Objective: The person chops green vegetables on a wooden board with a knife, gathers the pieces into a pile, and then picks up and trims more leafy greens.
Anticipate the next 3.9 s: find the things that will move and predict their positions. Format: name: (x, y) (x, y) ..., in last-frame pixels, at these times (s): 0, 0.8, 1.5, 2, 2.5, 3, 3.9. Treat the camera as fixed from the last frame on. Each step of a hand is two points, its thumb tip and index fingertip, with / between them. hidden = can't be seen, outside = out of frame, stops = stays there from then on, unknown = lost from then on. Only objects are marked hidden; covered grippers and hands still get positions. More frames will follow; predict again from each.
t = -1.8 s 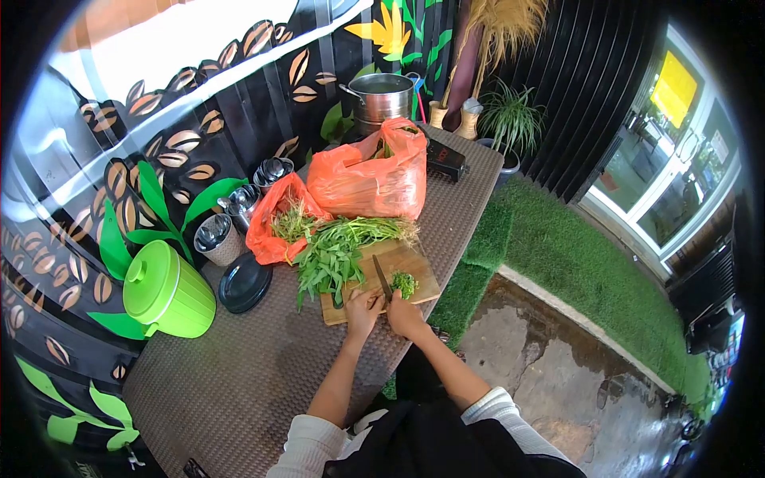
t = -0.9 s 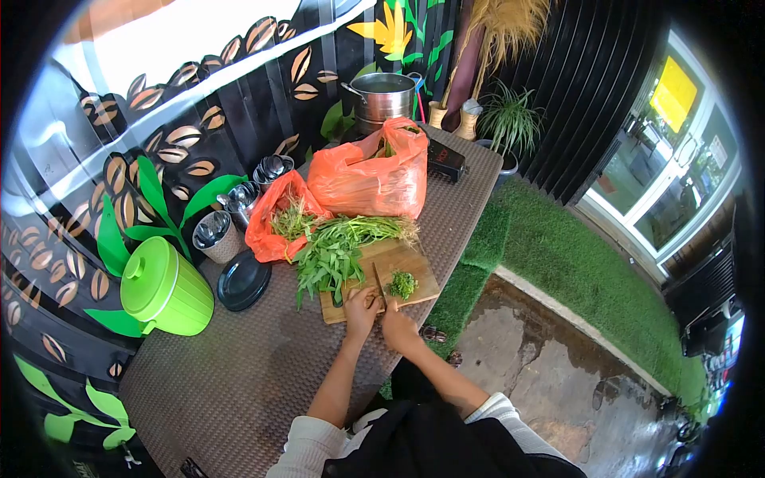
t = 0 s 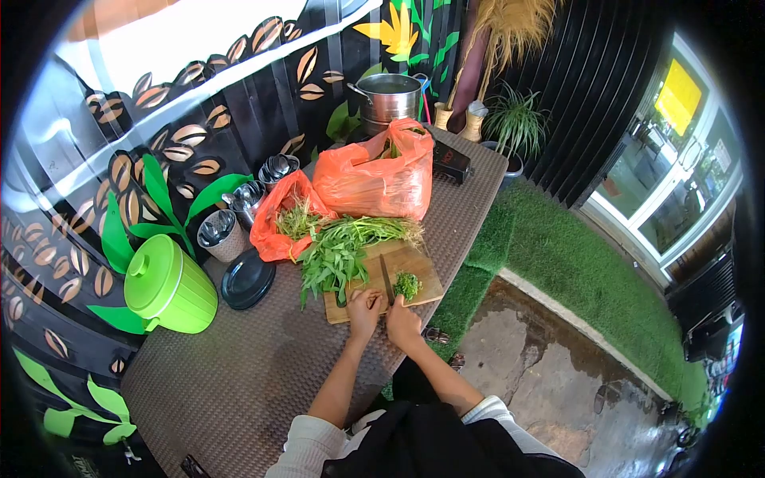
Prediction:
left hand: (378, 294)/(378, 288) (360, 277)/(367, 274) (343, 248)/(343, 240) (389, 292)/(388, 289) (391, 292)/(389, 290) unknown
right hand: (388, 307)/(400, 303) (394, 305)/(404, 302) (395, 305)/(405, 302) (406, 303)/(415, 295) (404, 307)/(409, 297) (399, 307)/(407, 300) (395, 306)/(404, 297)

